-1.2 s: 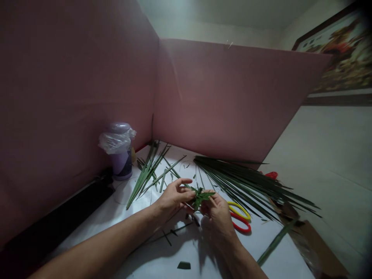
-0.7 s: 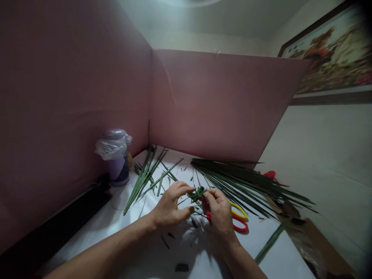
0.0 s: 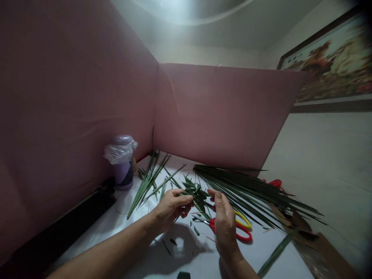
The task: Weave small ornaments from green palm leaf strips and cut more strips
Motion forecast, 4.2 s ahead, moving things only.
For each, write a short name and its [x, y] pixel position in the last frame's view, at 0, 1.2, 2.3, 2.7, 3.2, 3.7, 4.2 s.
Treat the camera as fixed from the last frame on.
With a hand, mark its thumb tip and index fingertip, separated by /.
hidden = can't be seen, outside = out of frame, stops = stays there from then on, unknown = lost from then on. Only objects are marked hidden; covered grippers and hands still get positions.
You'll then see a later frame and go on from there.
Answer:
woven green palm leaf ornament: [196, 195] [196, 198] [198, 198] [198, 198] [199, 198] [204, 196] [197, 190]
left hand: [193, 197]/[193, 201] [197, 204]/[197, 208] [195, 207]/[197, 210] [196, 212]/[199, 213] [197, 212]/[199, 213] [197, 211]/[200, 216] [181, 198]/[184, 202]
right hand: [217, 194]/[210, 192] [207, 196]/[205, 197] [205, 197]/[208, 200] [206, 197]/[209, 200] [206, 196]/[208, 199] [209, 195]/[207, 196] [220, 191]/[215, 191]

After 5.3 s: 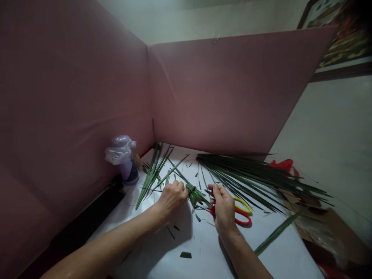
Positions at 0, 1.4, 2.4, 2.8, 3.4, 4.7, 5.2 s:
woven green palm leaf ornament: [195, 195] hidden [193, 194] [193, 192] [191, 192] [190, 183] [192, 184]
right hand: [214, 185]/[209, 186] [212, 185]/[209, 186] [210, 185]/[208, 187] [210, 185]/[208, 187] [210, 185]/[207, 187] [209, 186]/[206, 188] [199, 188]/[195, 195]

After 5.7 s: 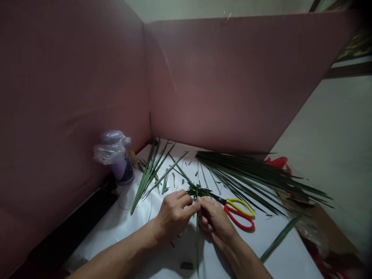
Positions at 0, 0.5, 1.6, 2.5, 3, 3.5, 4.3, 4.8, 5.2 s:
woven green palm leaf ornament: [198, 191] [195, 190] [189, 193] stops
left hand: [193, 205]/[202, 204] [190, 193]/[188, 181] [187, 190]/[183, 186] [187, 193]/[184, 187] [187, 193]/[184, 188] [187, 192]/[184, 187] stops
right hand: [199, 196]/[201, 208] [193, 204]/[199, 216] [187, 209]/[193, 220] stops

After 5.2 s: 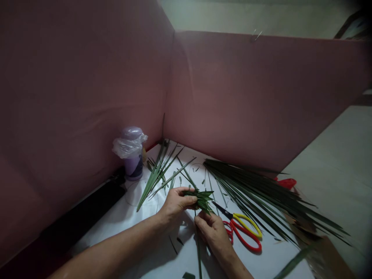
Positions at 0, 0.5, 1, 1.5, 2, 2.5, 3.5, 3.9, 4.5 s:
woven green palm leaf ornament: [199, 199] [199, 200] [198, 200] [198, 199] [198, 200] [197, 200] [199, 198] [200, 199] [205, 220]
left hand: [200, 198]/[195, 190] [198, 197]/[194, 191] [198, 198]/[195, 191] [199, 197]/[194, 192] [197, 198]/[192, 191] [196, 199]/[192, 192] [198, 197]/[194, 191] [201, 197]/[198, 192] [207, 216]/[204, 212]
right hand: [196, 217]/[201, 227] [195, 216]/[201, 226] [195, 216]/[201, 227] [195, 215]/[200, 226] [195, 217]/[201, 229] [195, 217]/[201, 228] [195, 218]/[201, 229] [195, 218]/[202, 229] [215, 205]/[211, 200]

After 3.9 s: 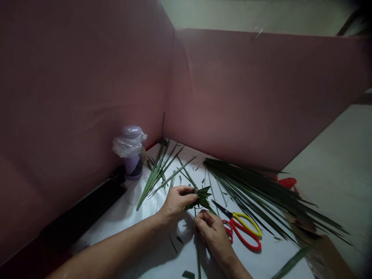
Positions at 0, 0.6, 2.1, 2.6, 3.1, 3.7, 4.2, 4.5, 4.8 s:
woven green palm leaf ornament: [199, 198] [204, 219] [200, 221] [200, 220] [199, 220] [199, 216] [198, 214] [200, 215] [201, 218]
left hand: [200, 196]/[197, 191] [207, 215]/[203, 211] [204, 218]/[202, 216] [200, 218]/[202, 218] [199, 218]/[201, 217] [196, 216]/[200, 216] [197, 214]/[197, 219] stops
right hand: [195, 217]/[201, 228] [215, 204]/[211, 199] [208, 212]/[203, 210] [207, 214]/[203, 214] [206, 213]/[202, 214] [203, 214]/[203, 215] [204, 215]/[206, 218] stops

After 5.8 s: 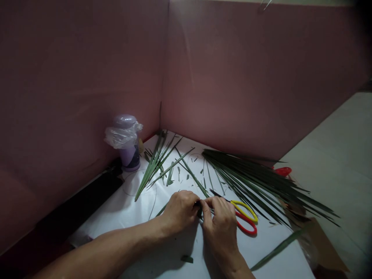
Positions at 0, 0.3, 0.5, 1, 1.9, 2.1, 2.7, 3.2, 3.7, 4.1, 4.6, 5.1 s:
woven green palm leaf ornament: [199, 207] [203, 209] [200, 205] [200, 208] [201, 207] [200, 207] [201, 206] [198, 190] [197, 189] [197, 190] [199, 193] [199, 194]
left hand: [195, 206]/[198, 209] [199, 206]/[203, 206] [202, 204]/[203, 202] [200, 207]/[205, 206] [205, 206]/[206, 204] [204, 207]/[206, 205] [205, 202]/[202, 200] [197, 186]/[192, 186] [198, 187]/[191, 184] [198, 186]/[190, 186] [200, 189]/[190, 186] [196, 184]/[194, 183]
right hand: [204, 202]/[205, 210] [210, 199]/[208, 197] [209, 200]/[208, 196] [208, 202]/[204, 202] [209, 200]/[206, 200] [208, 201]/[205, 200] [210, 201]/[208, 191] [219, 194]/[207, 193] [186, 208]/[188, 211] [194, 204]/[196, 214] [194, 201]/[194, 202] [197, 201]/[196, 203]

